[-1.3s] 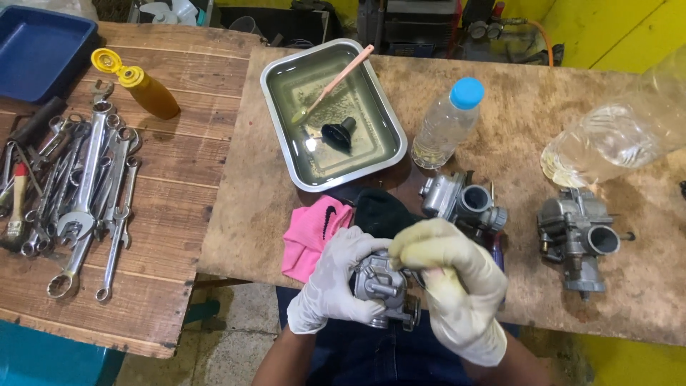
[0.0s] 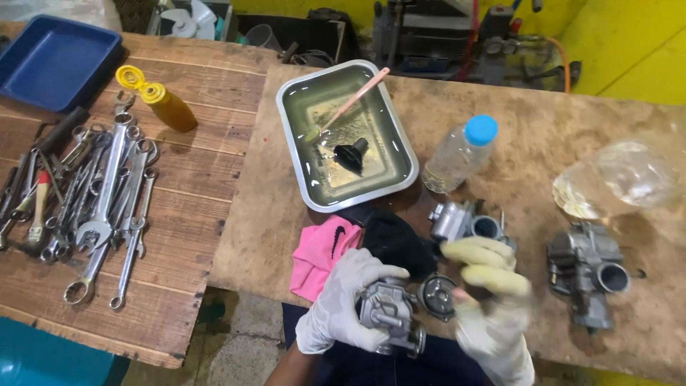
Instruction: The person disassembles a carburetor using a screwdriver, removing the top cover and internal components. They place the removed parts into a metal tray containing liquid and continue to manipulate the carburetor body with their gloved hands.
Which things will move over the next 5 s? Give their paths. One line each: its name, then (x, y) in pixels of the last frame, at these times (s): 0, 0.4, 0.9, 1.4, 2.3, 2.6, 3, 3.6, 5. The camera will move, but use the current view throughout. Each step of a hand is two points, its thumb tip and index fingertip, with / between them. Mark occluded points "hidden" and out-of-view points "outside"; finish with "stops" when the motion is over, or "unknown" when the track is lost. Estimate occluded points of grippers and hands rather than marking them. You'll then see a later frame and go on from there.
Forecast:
purple and red screwdriver: (508, 287) (508, 287) (508, 287) (524, 286) (409, 288) (389, 280) (385, 271) (382, 260) (366, 255)
left hand: (393, 343)/(407, 279) (392, 343)/(409, 285) (395, 350)/(407, 279) (391, 363)/(405, 277) (358, 322)/(382, 252) (351, 265)/(364, 245) (341, 255)/(354, 242) (317, 251)/(337, 239) (327, 264)/(331, 230)
right hand: (459, 291)/(474, 282) (440, 303)/(428, 297) (467, 316)/(468, 309) (509, 303)/(536, 277) (412, 291)/(406, 284) (389, 293)/(393, 289) (388, 294)/(374, 254) (436, 285)/(416, 257) (370, 262)/(373, 249)

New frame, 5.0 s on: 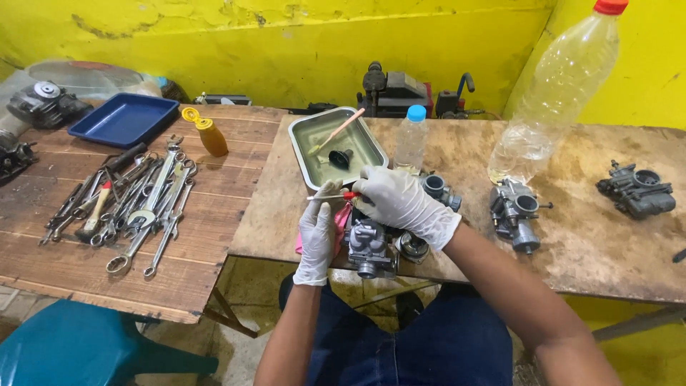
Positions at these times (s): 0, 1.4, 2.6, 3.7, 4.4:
purple and red screwdriver: (354, 196) (378, 192) (381, 204) (431, 181) (422, 199)
left hand: (326, 200)/(329, 181) (354, 206)/(355, 194) (360, 213)/(364, 205) (352, 229)/(368, 192) (381, 263)/(384, 218)
right hand: (358, 205)/(359, 193) (405, 192)/(390, 165) (394, 208)/(382, 187) (476, 153)/(480, 141) (438, 175)/(447, 149)

